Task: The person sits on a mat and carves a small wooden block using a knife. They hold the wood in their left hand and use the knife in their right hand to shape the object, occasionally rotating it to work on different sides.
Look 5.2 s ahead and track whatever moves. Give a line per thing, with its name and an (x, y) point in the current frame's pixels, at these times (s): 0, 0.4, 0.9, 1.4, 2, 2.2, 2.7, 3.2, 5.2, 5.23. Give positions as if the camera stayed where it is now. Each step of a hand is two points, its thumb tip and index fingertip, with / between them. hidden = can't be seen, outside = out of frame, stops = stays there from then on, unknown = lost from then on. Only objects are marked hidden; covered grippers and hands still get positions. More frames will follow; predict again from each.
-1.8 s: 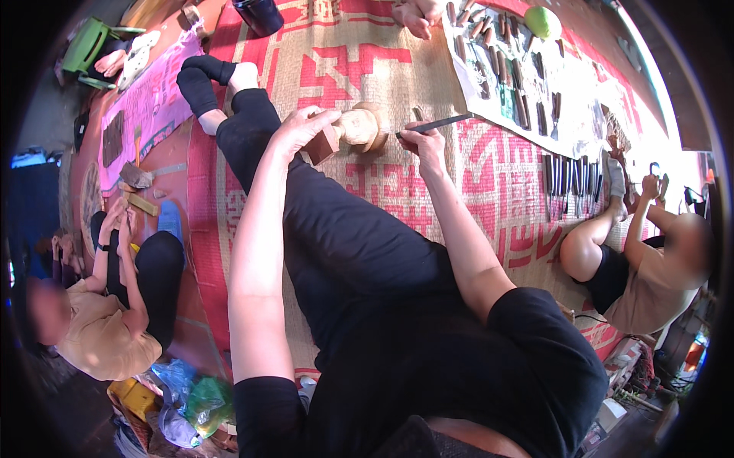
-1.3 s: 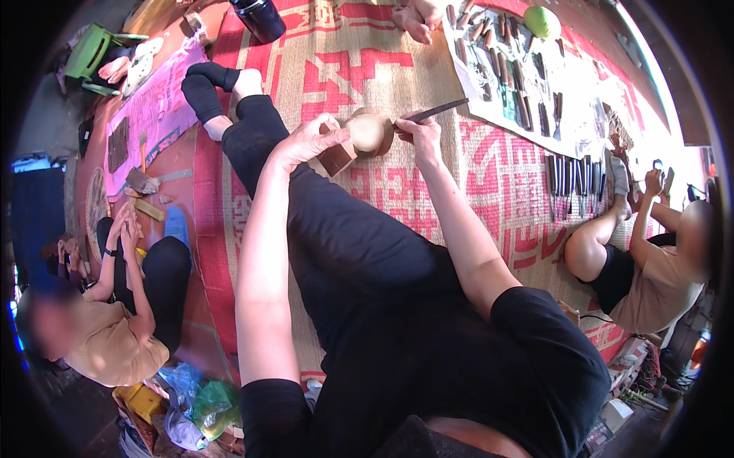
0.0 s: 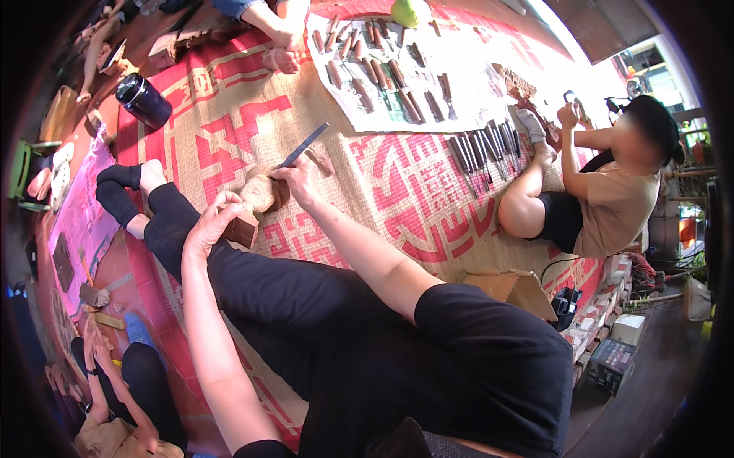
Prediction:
carved wooden figurine with block base: (255, 202) (252, 204) (252, 204) (252, 204) (250, 201) (248, 198) (245, 198) (247, 198) (241, 189) (242, 190)
flat metal carving knife: (300, 148) (326, 145) (310, 153) (312, 160) (320, 161) (313, 159) (306, 155) (305, 153) (320, 144) (321, 144)
left hand: (243, 204)/(242, 205) (242, 205)/(241, 204) (242, 206)/(242, 204) (243, 206)/(243, 204) (238, 200)/(240, 201) (229, 195)/(237, 196) (224, 191)/(235, 192) (228, 191)/(237, 191) (206, 183)/(223, 186) (206, 183)/(223, 186)
right hand: (275, 173)/(277, 168) (298, 159)/(304, 157) (283, 173)/(287, 169) (287, 175)/(289, 172) (296, 168)/(299, 167) (287, 168)/(291, 167) (278, 168)/(283, 165) (279, 167)/(285, 162) (295, 152)/(300, 152) (294, 153)/(299, 153)

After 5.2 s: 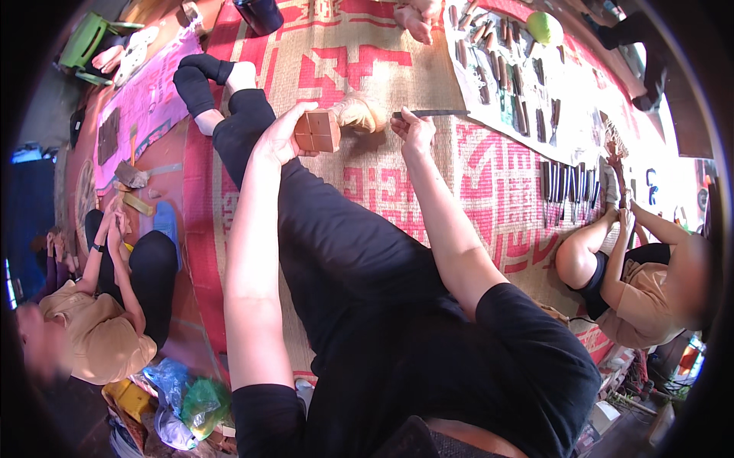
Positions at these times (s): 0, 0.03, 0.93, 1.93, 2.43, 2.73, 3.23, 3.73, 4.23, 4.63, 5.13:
carved wooden figurine with block base: (342, 121) (342, 122) (338, 117) (342, 120) (342, 121) (343, 121) (343, 124) (347, 129) (344, 131) (345, 133) (347, 137)
flat metal carving knife: (430, 112) (431, 112) (420, 111) (428, 105) (428, 103) (414, 100) (412, 97) (412, 101) (427, 110) (428, 106) (428, 103)
left hand: (308, 101)/(323, 111) (308, 101)/(323, 111) (303, 98)/(320, 109) (306, 100)/(322, 110) (310, 102)/(325, 112) (313, 103)/(326, 112) (315, 105)/(327, 116) (328, 114)/(336, 119) (329, 118)/(335, 120) (329, 119)/(335, 118) (336, 127)/(338, 127)
right hand: (404, 109)/(407, 111) (402, 109)/(406, 112) (396, 106)/(399, 108) (396, 103)/(399, 104) (397, 102)/(401, 104) (387, 102)/(390, 103) (385, 100)/(390, 101) (387, 104)/(390, 105) (400, 107)/(402, 108) stops

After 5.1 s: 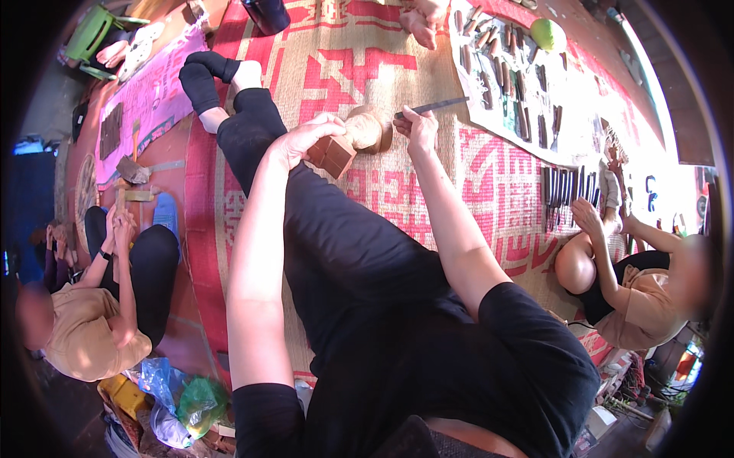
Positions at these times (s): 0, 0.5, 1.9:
left hand: (340, 128)/(342, 128) (342, 134)/(344, 129) (353, 135)/(353, 132)

